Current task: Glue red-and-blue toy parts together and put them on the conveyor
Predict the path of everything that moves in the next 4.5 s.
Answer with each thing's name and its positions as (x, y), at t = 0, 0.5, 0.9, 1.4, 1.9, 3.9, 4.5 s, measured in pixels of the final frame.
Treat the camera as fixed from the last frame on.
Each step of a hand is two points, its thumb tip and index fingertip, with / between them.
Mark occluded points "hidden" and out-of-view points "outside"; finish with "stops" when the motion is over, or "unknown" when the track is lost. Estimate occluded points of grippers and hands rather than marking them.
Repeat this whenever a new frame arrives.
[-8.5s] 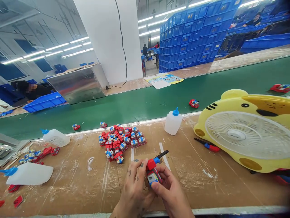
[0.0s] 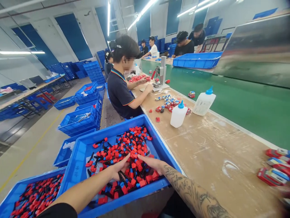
bunch of red-blue-black barrel parts: (135, 170) (138, 169) (141, 155) (180, 145) (220, 158) (226, 161) (226, 161)
bunch of red-blue-black barrel parts: hidden hidden hidden hidden hidden (140, 175) (140, 166)
left hand: (130, 153)/(139, 166) (138, 150)/(143, 165) (140, 136)/(146, 150) (177, 131)/(189, 145) (218, 149)/(207, 142) (140, 164)/(140, 171) (141, 152)/(143, 164)
right hand: (138, 155)/(137, 159) (142, 150)/(138, 156) (141, 139)/(139, 141) (182, 133)/(182, 133) (232, 149)/(234, 147) (140, 166)/(140, 166) (142, 162)/(142, 159)

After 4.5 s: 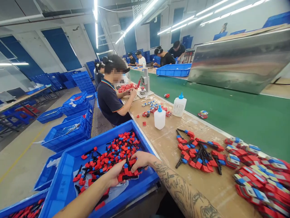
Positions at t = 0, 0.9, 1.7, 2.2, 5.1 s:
bunch of red-blue-black barrel parts: (129, 170) (195, 149) hidden hidden hidden
bunch of red-blue-black barrel parts: hidden hidden (119, 160) (123, 159) (135, 139)
left hand: (129, 156)/(132, 167) (195, 165)/(185, 143) (103, 161)/(99, 159) (109, 161)/(106, 158) unknown
right hand: (131, 165)/(131, 163) (204, 154)/(198, 145) (130, 157)/(135, 145) unknown

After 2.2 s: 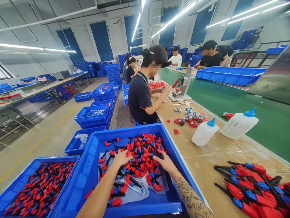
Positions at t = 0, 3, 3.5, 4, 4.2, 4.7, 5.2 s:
bunch of red-blue-black barrel parts: (142, 159) (171, 148) (285, 179) (281, 194) outside hidden hidden

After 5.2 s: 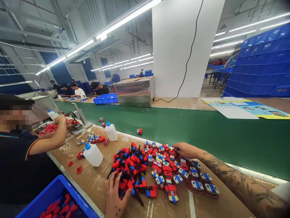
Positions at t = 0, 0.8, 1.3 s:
pile of red-white-blue toy bodies: (174, 170) (186, 178) (213, 186)
left hand: (128, 187)/(122, 173) (186, 195)/(171, 169) (205, 192)/(195, 174)
right hand: (173, 152)/(172, 150) (175, 162)/(173, 157) (201, 168)/(197, 161)

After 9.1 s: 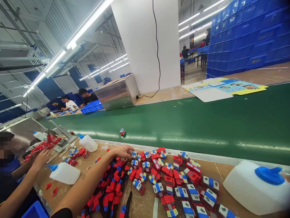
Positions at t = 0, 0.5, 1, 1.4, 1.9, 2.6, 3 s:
red-white-blue toy body: (123, 132) (127, 133) (144, 196) outside outside outside outside
left hand: (132, 158)/(135, 154) (131, 133)/(130, 131) (143, 201)/(149, 182) outside outside/(125, 202) outside outside

